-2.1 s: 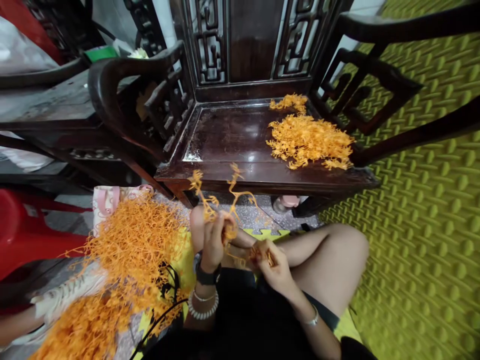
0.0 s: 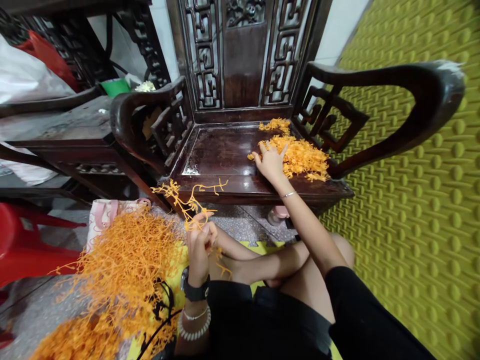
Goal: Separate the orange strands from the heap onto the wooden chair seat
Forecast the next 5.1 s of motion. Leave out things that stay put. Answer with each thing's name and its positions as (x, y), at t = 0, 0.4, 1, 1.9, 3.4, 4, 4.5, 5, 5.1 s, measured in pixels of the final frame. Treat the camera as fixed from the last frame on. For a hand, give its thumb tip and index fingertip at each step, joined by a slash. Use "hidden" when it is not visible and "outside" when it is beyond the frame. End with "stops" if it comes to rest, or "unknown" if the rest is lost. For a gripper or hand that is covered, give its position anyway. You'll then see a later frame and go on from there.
branching orange sprig: hidden (200, 200) (210, 196) (157, 197) (292, 210) (236, 217) (249, 193) (251, 190) (252, 186)
right hand: (256, 152)/(261, 145) (267, 149)/(271, 145) (252, 183)/(243, 188) (255, 254)/(260, 267) (303, 233)/(292, 240) (314, 154)/(310, 150) (318, 146)/(317, 143) (280, 162)/(260, 163) (264, 171)/(255, 167)

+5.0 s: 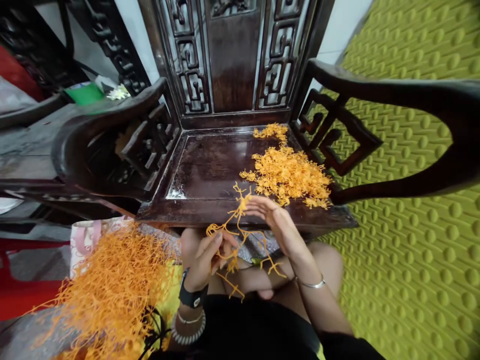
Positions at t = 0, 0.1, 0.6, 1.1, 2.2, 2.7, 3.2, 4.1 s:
branching orange sprig: (236, 235) (237, 233) (250, 245) (216, 251) (225, 227) (212, 242) (203, 228) (194, 261)
left hand: (220, 233)/(235, 246) (220, 234)/(236, 249) (245, 255)/(239, 279) (200, 260)/(205, 284) (245, 261)/(258, 260) (193, 250)/(201, 266) (184, 238)/(188, 229) (206, 252)/(216, 248)
right hand: (270, 209)/(248, 200) (250, 219)/(241, 205) (270, 213)/(250, 217) (340, 149)/(330, 172) (266, 234)/(265, 253) (320, 150)/(316, 150) (301, 159)/(305, 157) (216, 290)/(218, 275)

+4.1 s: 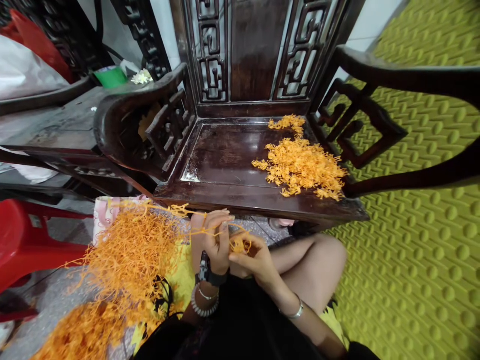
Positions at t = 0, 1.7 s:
branching orange sprig: (210, 230) (236, 226)
left hand: (221, 223)/(230, 221) (230, 257)/(230, 279)
right hand: (229, 255)/(230, 246) (235, 235)/(227, 231)

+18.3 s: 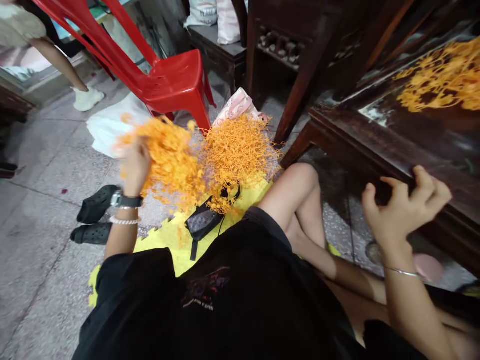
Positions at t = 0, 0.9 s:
heap of leafy orange strands: (167, 160) (176, 190)
left hand: (149, 149)/(151, 146) (182, 188)/(175, 182)
right hand: (367, 188)/(386, 178) (245, 192)/(245, 190)

